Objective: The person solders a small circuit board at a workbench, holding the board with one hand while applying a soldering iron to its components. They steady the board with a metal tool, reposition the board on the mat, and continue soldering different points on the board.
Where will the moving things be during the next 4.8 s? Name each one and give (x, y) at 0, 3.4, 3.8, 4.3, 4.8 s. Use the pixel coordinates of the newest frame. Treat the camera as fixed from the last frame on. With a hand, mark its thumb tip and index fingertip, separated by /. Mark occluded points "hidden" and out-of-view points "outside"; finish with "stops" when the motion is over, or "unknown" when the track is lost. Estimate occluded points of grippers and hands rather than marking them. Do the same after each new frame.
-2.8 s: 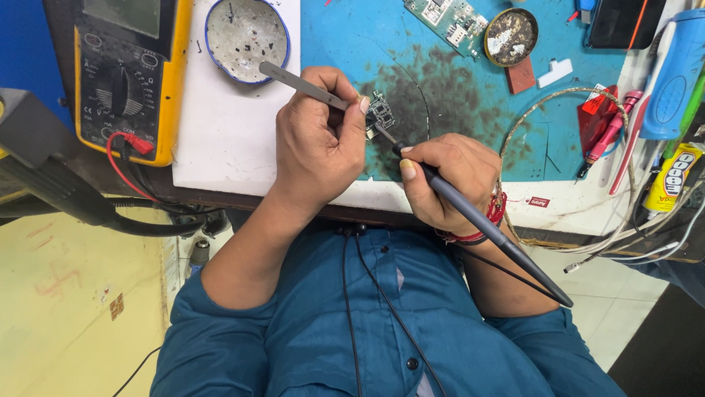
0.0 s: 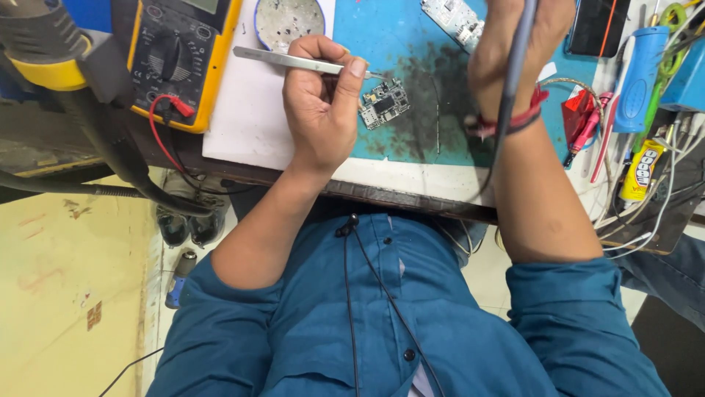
metal tweezers: (308, 64) hidden (337, 132) (330, 108) (339, 108)

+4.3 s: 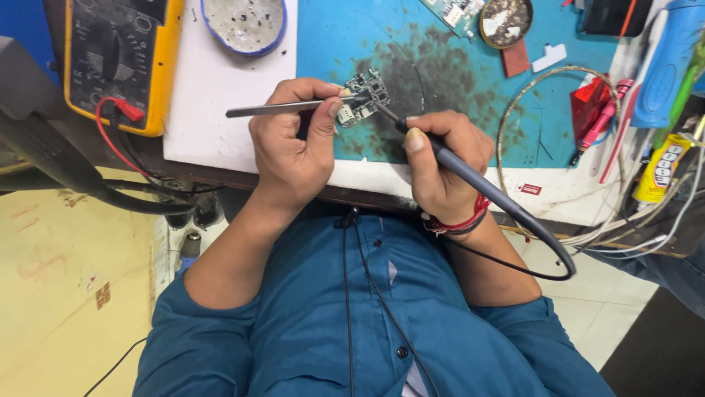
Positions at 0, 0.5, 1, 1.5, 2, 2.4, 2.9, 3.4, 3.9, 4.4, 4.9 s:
metal tweezers: (292, 107) (304, 106) (303, 106) (306, 107) (307, 107) (307, 107) (305, 108) (306, 107) (306, 107) (306, 107) (311, 118)
left hand: (338, 98)/(333, 91) (346, 101)/(337, 97) (347, 100)/(336, 96) (349, 103)/(338, 98) (351, 103)/(340, 98) (350, 103)/(339, 98) (349, 102)/(339, 99) (349, 101)/(339, 99) (349, 102)/(339, 97) (350, 101)/(340, 99) (353, 123)/(345, 112)
right hand: (412, 129)/(417, 124) (410, 126)/(414, 132) (410, 127)/(415, 133) (410, 127)/(416, 132) (413, 127)/(418, 133) (414, 128)/(418, 134) (417, 125)/(420, 129) (416, 125)/(421, 130) (416, 124)/(421, 130) (416, 125)/(422, 130) (413, 116)/(416, 99)

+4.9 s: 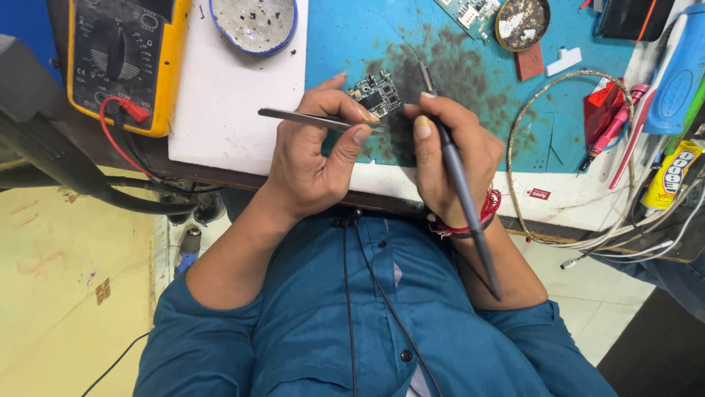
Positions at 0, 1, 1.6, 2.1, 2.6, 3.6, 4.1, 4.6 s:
grey soldering iron: (452, 160) (468, 163) (462, 162) stops
metal tweezers: (319, 121) (308, 96) (315, 95) (315, 96) (314, 97) (326, 105) stops
small dark circuit board: (372, 98) (377, 117) stops
left hand: (363, 127)/(354, 115) (355, 94)/(341, 89) (358, 94)/(347, 92) (360, 95)/(349, 92) (359, 96)/(348, 93) (368, 104)/(358, 97) stops
right hand: (423, 120)/(427, 102) (424, 132)/(432, 125) (421, 126)/(425, 125) stops

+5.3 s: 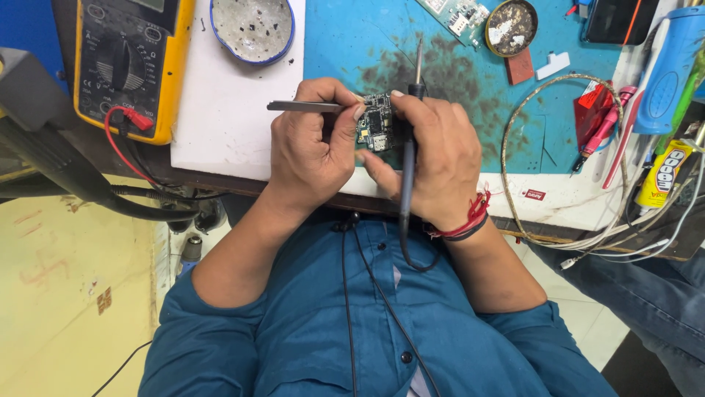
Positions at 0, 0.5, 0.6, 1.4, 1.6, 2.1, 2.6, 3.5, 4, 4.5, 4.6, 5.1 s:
grey soldering iron: (410, 149) (438, 147) (441, 152) (448, 165) stops
small dark circuit board: (374, 121) (387, 121) stops
right hand: (369, 149)/(400, 100) (407, 134)/(438, 95) (413, 137)/(442, 105) (410, 137)/(420, 130) stops

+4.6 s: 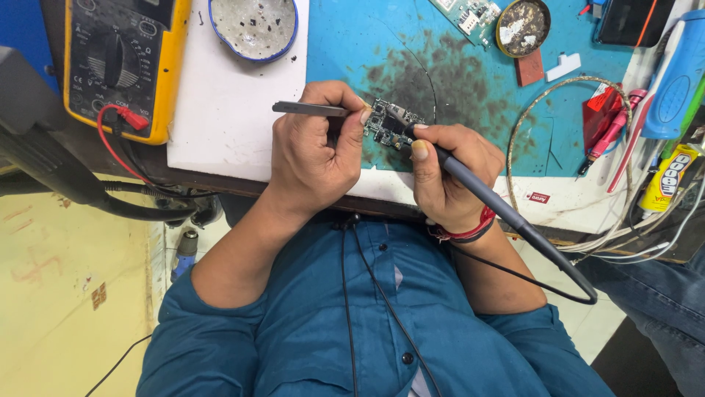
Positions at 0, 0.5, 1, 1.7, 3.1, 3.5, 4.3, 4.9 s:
grey soldering iron: (456, 169) (456, 169) (458, 168) (459, 168) (458, 167) (458, 166) (441, 155) (459, 172)
right hand: (416, 139)/(424, 134) (417, 141)/(424, 134) (419, 139)/(426, 131) (421, 137)/(427, 129) (419, 137)/(424, 130) (419, 137)/(424, 129) (418, 124)/(430, 100) (427, 135)/(438, 126)

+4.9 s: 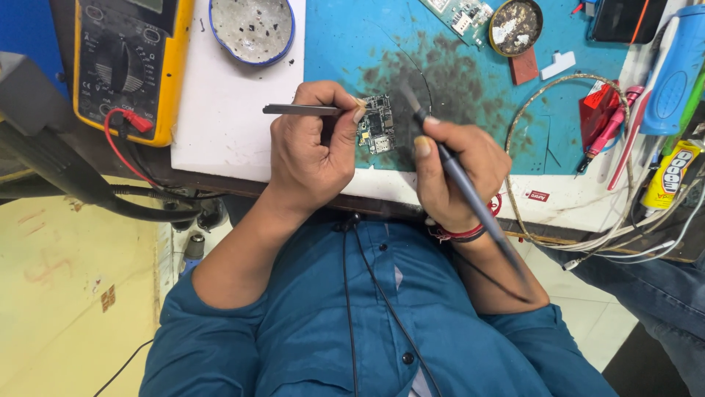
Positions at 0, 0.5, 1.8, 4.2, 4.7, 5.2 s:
grey soldering iron: (455, 171) (448, 177) (451, 177) (477, 160) (486, 159) (484, 166)
metal tweezers: (314, 110) (319, 112) (322, 112) (412, 66) stops
right hand: (422, 135)/(433, 126) (410, 141)/(421, 141) (414, 139)/(422, 140) (439, 126)/(445, 113) (457, 138)/(470, 113) (450, 134)/(451, 127)

